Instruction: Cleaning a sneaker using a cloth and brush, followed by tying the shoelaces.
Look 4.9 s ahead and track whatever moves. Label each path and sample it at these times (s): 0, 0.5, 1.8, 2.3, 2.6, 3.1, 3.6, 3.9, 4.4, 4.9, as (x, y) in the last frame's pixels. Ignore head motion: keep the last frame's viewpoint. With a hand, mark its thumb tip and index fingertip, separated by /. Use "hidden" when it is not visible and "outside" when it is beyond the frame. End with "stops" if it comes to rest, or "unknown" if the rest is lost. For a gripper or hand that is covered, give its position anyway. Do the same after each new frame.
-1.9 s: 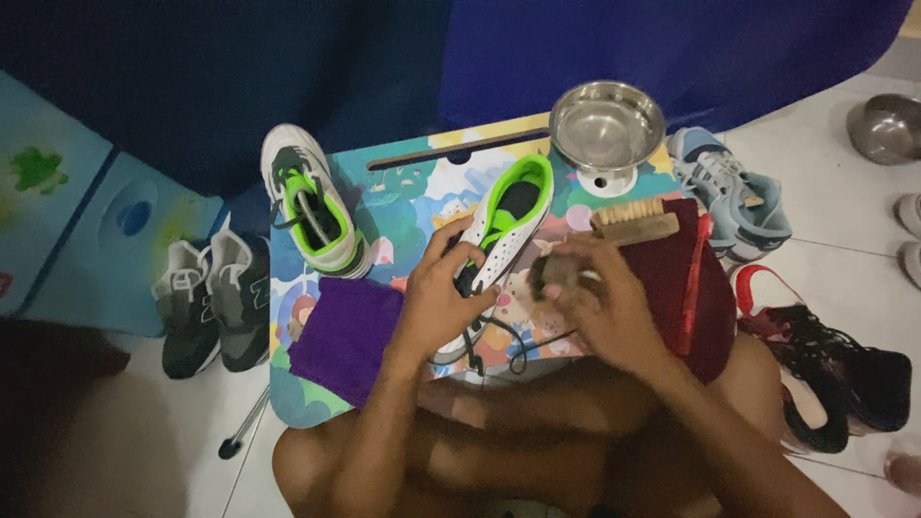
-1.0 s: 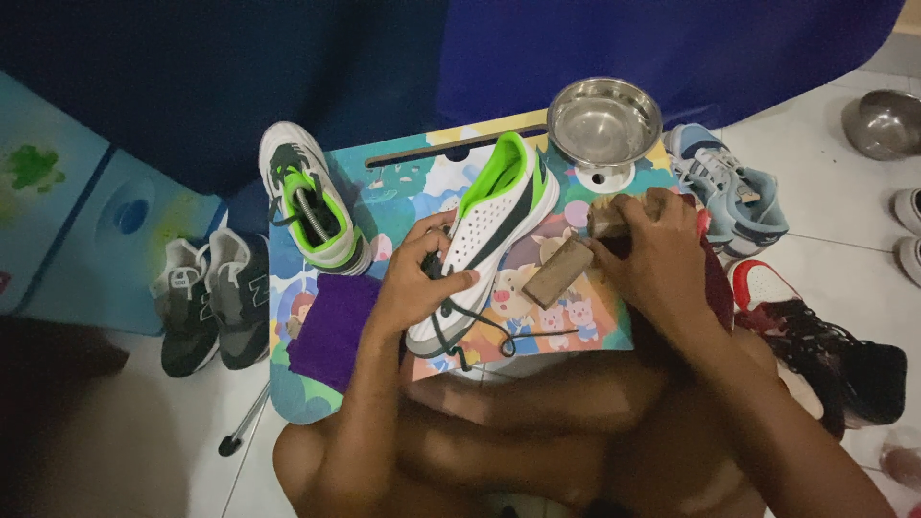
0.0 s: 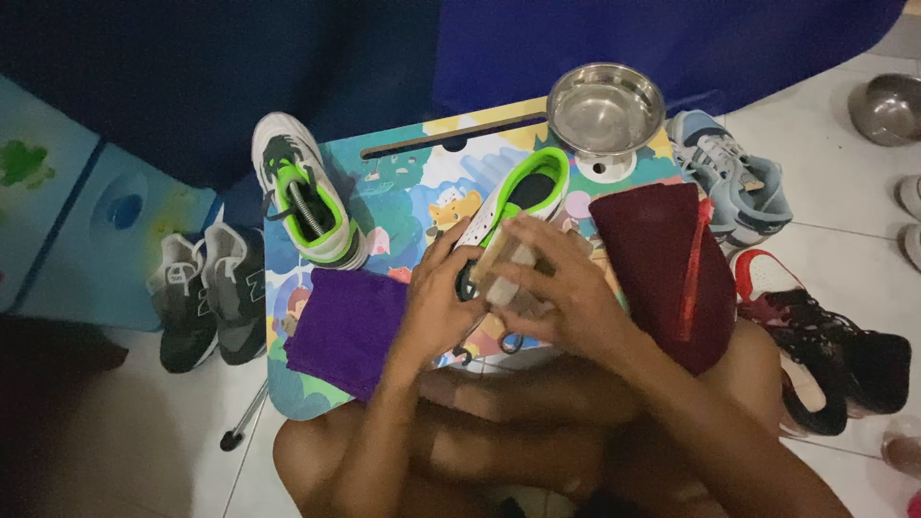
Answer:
white and neon green sneaker: (497, 233) (494, 237) (486, 237) (485, 242) (478, 239) (482, 235) (480, 236) (480, 240) (475, 226) (464, 216)
wooden brush with pale bristles: (507, 269) (521, 252) (570, 202) (583, 187) (570, 184) (565, 171) (546, 193) (597, 169) (534, 230) (505, 270)
left hand: (494, 295)/(485, 262) (490, 301)/(495, 247) (480, 280)/(479, 229) (487, 258)/(473, 240) (484, 245)/(471, 222) (472, 251)/(465, 217) (468, 255)/(466, 218) (464, 252)/(457, 216) (456, 221)/(469, 187) (430, 203)/(443, 176)
right hand: (498, 283)/(508, 253) (506, 275)/(504, 234) (549, 221)/(572, 172) (561, 211)/(589, 161) (543, 217)/(557, 168) (539, 206)/(550, 151) (527, 223)/(530, 171) (577, 191)/(621, 120) (530, 236)/(532, 198) (507, 268)/(512, 236)

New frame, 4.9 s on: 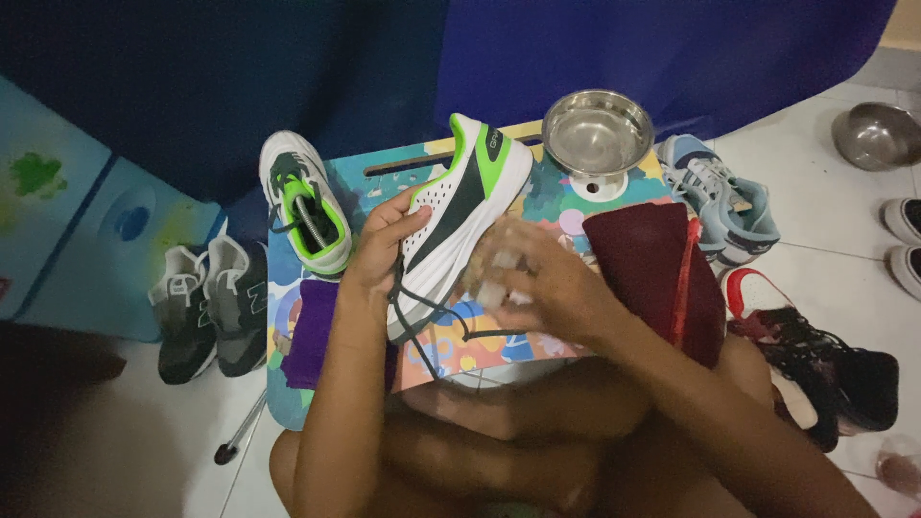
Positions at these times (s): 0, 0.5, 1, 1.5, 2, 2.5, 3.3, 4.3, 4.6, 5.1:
white and neon green sneaker: (458, 223) (496, 203) (514, 204) (510, 207) (523, 210) (511, 211) (489, 212) (487, 213) (483, 225) (500, 241)
wooden brush with pale bristles: (497, 273) (577, 194) (600, 207) (531, 266) (508, 282) (529, 233) (524, 206) (538, 218) (537, 218) (520, 228)
left hand: (425, 209)/(438, 184) (452, 216)/(459, 178) (493, 315)/(466, 216) (518, 301)/(460, 205) (511, 298)/(462, 218) (495, 295)/(456, 223) (485, 309)/(474, 240) (492, 301)/(456, 217) (501, 325)/(470, 227) (516, 336)/(468, 220)
right hand: (499, 273)/(504, 241) (513, 213)/(549, 189) (540, 220)/(564, 180) (526, 265)/(536, 208) (513, 277)/(513, 256) (523, 257)/(533, 231) (532, 238)/(535, 202) (519, 234)/(536, 195) (518, 235)/(535, 196) (511, 267)/(496, 231)

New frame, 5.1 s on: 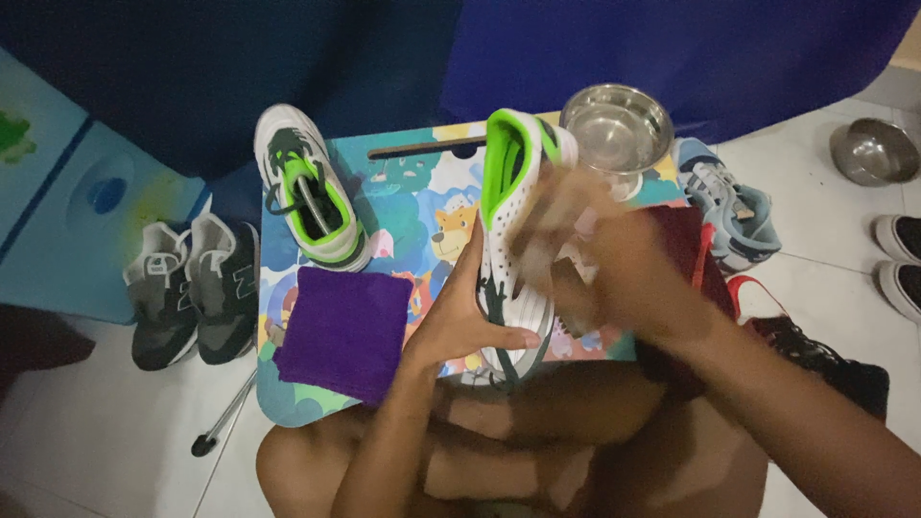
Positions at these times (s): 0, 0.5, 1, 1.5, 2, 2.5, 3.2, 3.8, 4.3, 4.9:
white and neon green sneaker: (514, 242) (506, 246) (514, 226) (509, 230) (515, 250) (515, 183) (508, 211) (502, 204) (498, 209) (494, 192)
wooden brush with pale bristles: (544, 230) (538, 252) (510, 318) (525, 342) (628, 181) (650, 172) (596, 252) (639, 235) (578, 267) (530, 269)
left hand: (526, 340)/(481, 218) (521, 326)/(475, 212) (471, 284)/(474, 209) (470, 269)/(469, 200) (472, 310)/(470, 213) (528, 254)/(473, 175) (509, 200)/(466, 180) (501, 200)/(504, 183) (454, 192)/(452, 158) (513, 203)/(469, 141)
right hand: (530, 270)/(519, 231) (532, 269)/(521, 230) (522, 316)/(507, 267) (526, 358)/(515, 303) (704, 146)/(629, 159) (593, 203)/(641, 124) (568, 273)/(587, 222) (574, 231)/(610, 227) (540, 262)/(567, 256) (519, 302)/(516, 248)

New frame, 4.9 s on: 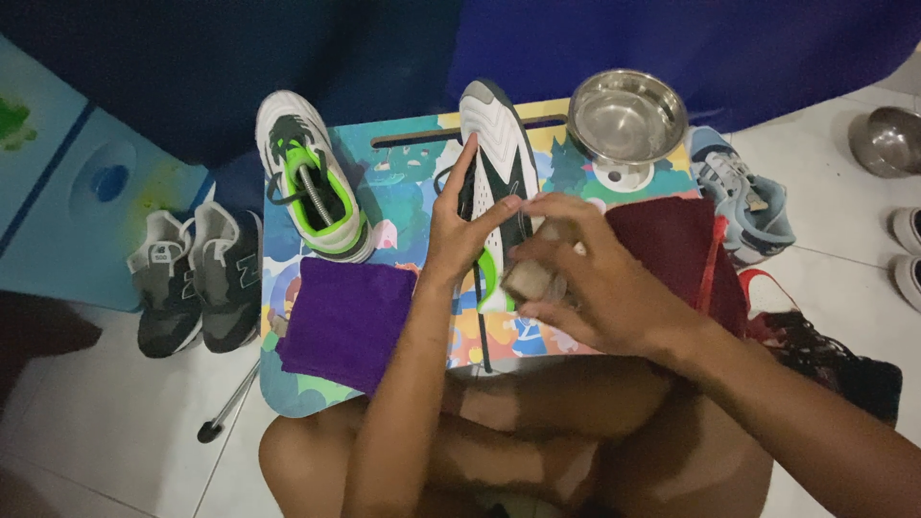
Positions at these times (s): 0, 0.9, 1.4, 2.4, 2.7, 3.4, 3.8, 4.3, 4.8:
white and neon green sneaker: (499, 187) (506, 206) (490, 229) (495, 196) (503, 197) (502, 234) (495, 232) (496, 232) (514, 262)
wooden brush with pale bristles: (535, 268) (531, 240) (534, 244) (545, 246) (526, 276) (543, 193) (511, 218) (524, 229) (569, 217)
left hand: (519, 199)/(474, 135) (477, 195)/(485, 166) (441, 180)/(443, 170) (459, 228)/(462, 198) (444, 223)/(472, 202) (438, 234)/(477, 214) (432, 227)/(471, 205) (436, 234)/(469, 214) (525, 298)/(517, 248)
right hand: (524, 301)/(522, 246) (524, 276)/(521, 230) (522, 267)/(523, 231) (528, 294)/(601, 182) (531, 315)/(543, 198) (532, 262)/(543, 155) (515, 266)/(511, 162) (525, 270)/(528, 182) (557, 254)/(590, 178)

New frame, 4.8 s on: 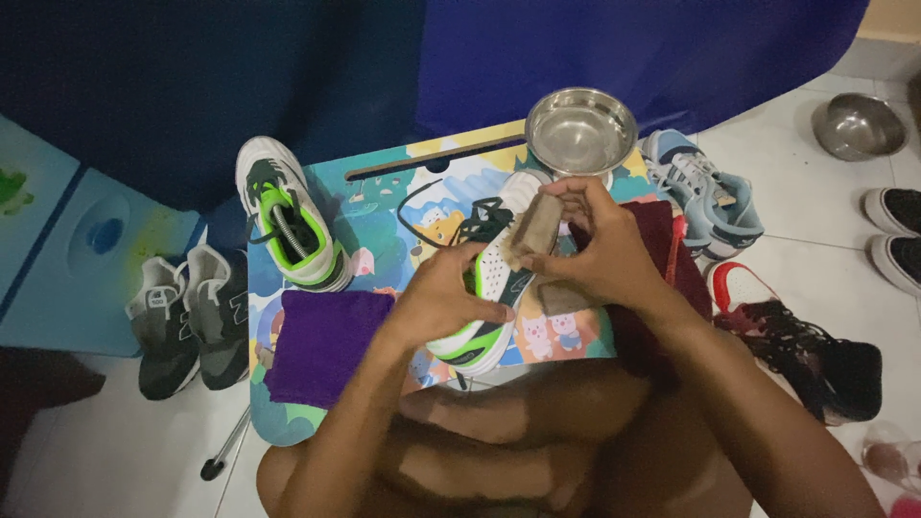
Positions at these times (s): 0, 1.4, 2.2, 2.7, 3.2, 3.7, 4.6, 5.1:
white and neon green sneaker: (489, 276) (481, 263) (466, 236) (459, 247) (455, 251) (457, 252) (466, 249) (473, 249)
wooden brush with pale bristles: (534, 230) (541, 227) (585, 190) (556, 228) (550, 213) (567, 201) (718, 195) (623, 245)
wooden brush with dark bristles: (566, 298) (566, 298) (566, 298) (566, 298) (566, 298) (566, 298) (632, 246) hidden
left hand: (500, 310)/(492, 262) (475, 313)/(483, 227) (424, 306)/(453, 243) (481, 288)/(464, 262) (484, 288)/(467, 267) (484, 287)/(470, 263) (636, 262)/(613, 255) (501, 281)/(464, 234)
right hand: (525, 266)/(551, 192) (517, 269)/(544, 207) (560, 219)/(607, 160) (546, 271)/(554, 207) (544, 265)/(546, 196) (548, 230)/(580, 174) (718, 225)/(771, 184) (599, 272)/(660, 225)

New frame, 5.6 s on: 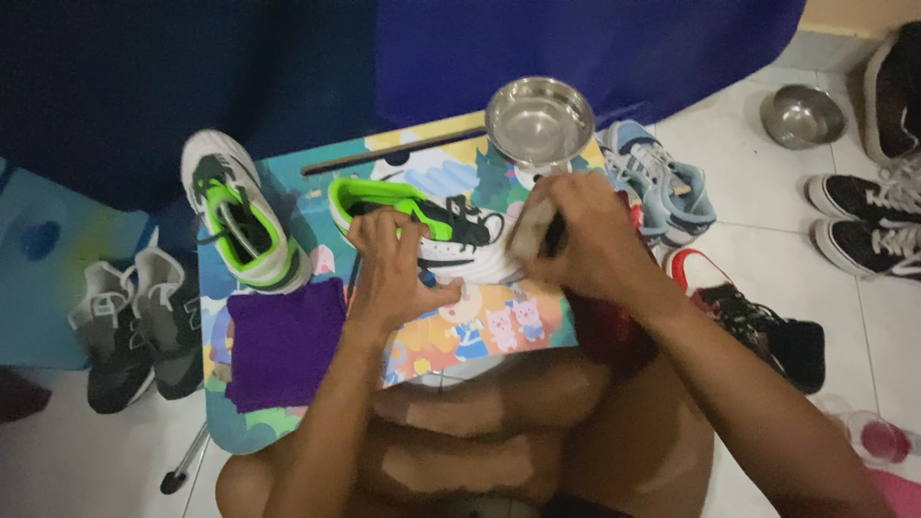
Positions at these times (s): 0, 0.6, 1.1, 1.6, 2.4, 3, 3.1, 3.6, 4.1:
white and neon green sneaker: (432, 233) (435, 234) (425, 243) (425, 243) (442, 239) (458, 240) (455, 246) (456, 244) (461, 265)
wooden brush with pale bristles: (532, 229) (530, 238) (638, 191) (626, 202) (518, 283) (543, 221) (539, 235) (518, 254) (507, 202)
wooden brush with dark bristles: hidden hidden (595, 256) (609, 267) (611, 236) (611, 236) (611, 236) (611, 236) hidden
left hand: (462, 280)/(428, 238) (470, 276)/(428, 243) (603, 297)/(585, 225) (625, 307)/(595, 267) (427, 231)/(415, 238) (441, 238)/(432, 220) (450, 243)/(436, 190) (470, 223)/(455, 232) (462, 276)/(471, 228)
right hand: (523, 274)/(533, 208) (525, 272)/(535, 210) (625, 213)/(677, 178) (614, 222)/(664, 184) (531, 310)/(525, 256) (532, 262)/(531, 212) (531, 269)/(536, 219) (518, 300)/(515, 243) (501, 260)/(502, 195)

